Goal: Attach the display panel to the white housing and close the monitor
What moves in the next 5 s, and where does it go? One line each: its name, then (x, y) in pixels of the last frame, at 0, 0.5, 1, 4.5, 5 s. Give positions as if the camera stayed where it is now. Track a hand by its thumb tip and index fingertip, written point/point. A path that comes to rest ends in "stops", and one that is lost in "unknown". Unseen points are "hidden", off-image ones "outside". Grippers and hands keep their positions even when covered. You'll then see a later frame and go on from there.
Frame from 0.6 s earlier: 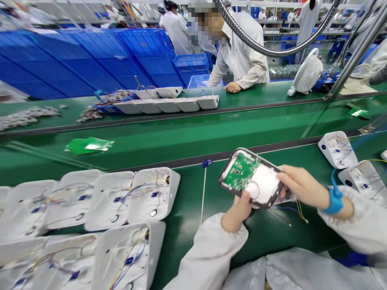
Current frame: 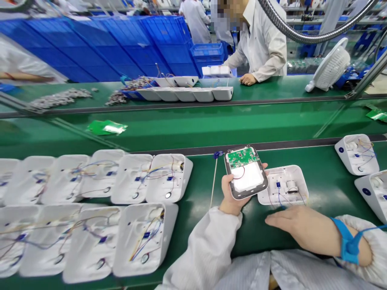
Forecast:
white display panel with circuit board: (246, 171) (248, 172) (246, 172) (258, 183) (252, 177)
left hand: (235, 172)/(257, 161) (245, 177)/(262, 165) (244, 176)/(258, 163) (261, 198)/(266, 177) (254, 190)/(267, 172)
right hand: (285, 225)/(266, 225) (290, 216)/(270, 214) unknown

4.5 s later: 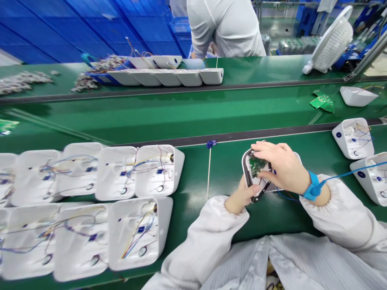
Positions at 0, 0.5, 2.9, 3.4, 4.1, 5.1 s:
white display panel with circuit board: (256, 172) (250, 166) (255, 168) (255, 168) (261, 171) (264, 165)
left hand: (260, 186)/(265, 166) (252, 179)/(265, 161) (258, 187)/(263, 165) (258, 186)/(266, 167) (260, 189)/(269, 166) (271, 189)/(259, 151)
right hand: (260, 169)/(252, 158) (297, 206)/(295, 198) (264, 167)/(269, 171) (262, 166)/(268, 171) (266, 172)/(266, 144) (275, 158)/(278, 150)

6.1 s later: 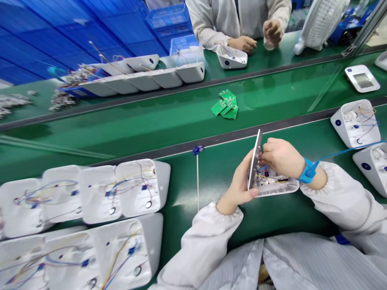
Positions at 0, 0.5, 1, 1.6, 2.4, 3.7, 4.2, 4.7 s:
white display panel with circuit board: (255, 160) (253, 161) (255, 161) (261, 163) (261, 164) (262, 164) (265, 165) (261, 164)
left hand: (258, 191)/(256, 153) (258, 192)/(256, 155) (259, 193)/(257, 152) (262, 198)/(260, 153) (262, 199)/(260, 154) (262, 200)/(260, 155) (264, 200)/(260, 158) (261, 199)/(258, 157)
right hand: (257, 159)/(265, 163) (257, 158)/(266, 163) (259, 158)/(265, 162) (267, 174)/(264, 172) (268, 177)/(265, 178) (272, 173)/(268, 177) (271, 168)/(271, 172) (270, 168)/(268, 171)

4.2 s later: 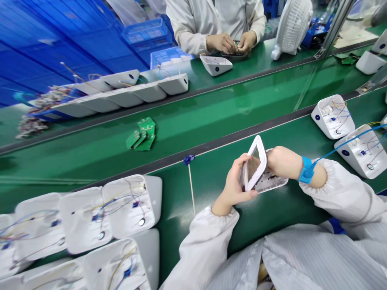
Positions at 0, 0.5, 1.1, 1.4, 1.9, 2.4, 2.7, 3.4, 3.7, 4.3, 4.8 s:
white display panel with circuit board: (255, 164) (251, 163) (250, 163) (251, 162) (251, 163) (254, 163) (258, 165) (266, 172) (269, 172) (258, 177) (256, 179)
white wired monitor housing: (270, 177) (270, 177) (270, 177) (270, 177) (270, 177) (270, 177) (270, 177) (270, 177) (270, 178) (258, 182) (256, 183)
left hand: (257, 196)/(249, 157) (254, 195)/(247, 158) (253, 195)/(248, 158) (254, 195)/(249, 157) (254, 194)/(248, 157) (258, 195)/(249, 161) (263, 193)/(250, 161) (263, 199)/(264, 165) (270, 200)/(268, 159) (265, 184)/(242, 159) (245, 149)/(248, 149)
right hand: (262, 166)/(263, 170) (261, 166)/(259, 169) (259, 173)/(259, 175) (256, 172)/(254, 172) (257, 174)/(260, 174) (260, 164)/(263, 169) (259, 160)/(259, 159) (285, 142)/(276, 144) (282, 158)/(281, 170) (270, 181)/(266, 155) (267, 181)/(261, 156)

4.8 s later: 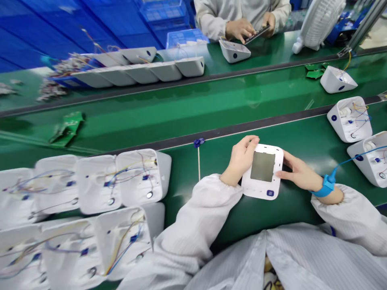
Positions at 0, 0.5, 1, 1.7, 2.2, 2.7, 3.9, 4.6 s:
white display panel with circuit board: (262, 170) (273, 167) (286, 174) (284, 175) (279, 178) (287, 181) (281, 187) (259, 131)
white wired monitor housing: (262, 174) (272, 172) (285, 181) (280, 182) (275, 184) (283, 190) (277, 175) (258, 136)
left hand: (255, 139)/(258, 140) (261, 147)/(255, 141) (296, 201)/(281, 152) (295, 212)/(282, 166) (298, 216)/(282, 166) (292, 200)/(280, 166) (265, 188)/(254, 154) (227, 150)/(236, 142)
right hand: (273, 174)/(269, 148) (276, 141)/(276, 149) (294, 168)/(308, 178) (272, 209)/(256, 175) (274, 211)/(257, 177) (268, 189)/(255, 161) (292, 190)/(292, 160) (264, 119)/(263, 119)

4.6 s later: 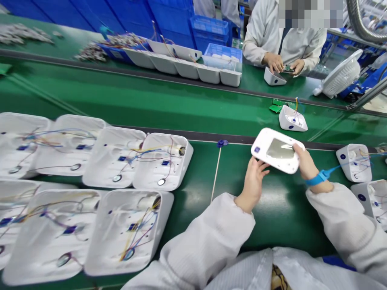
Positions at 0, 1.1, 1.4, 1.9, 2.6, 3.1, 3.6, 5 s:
white display panel with circuit board: (278, 150) (221, 102) stops
white wired monitor housing: (278, 155) (220, 109) stops
white wired monitor housing: (293, 119) (295, 119) (331, 150) (355, 158) hidden hidden hidden hidden
left hand: (257, 159)/(260, 155) (282, 185)/(283, 186) (282, 187)/(282, 187) (283, 188)/(282, 188) (289, 194)/(288, 187) (283, 182)/(282, 180) (265, 165)/(265, 157) (183, 144)/(159, 144)
right hand: (292, 142)/(287, 142) (284, 134)/(284, 136) (306, 162)/(306, 165) (320, 164)/(322, 160) (294, 176)/(292, 175) (256, 161)/(261, 163) stops

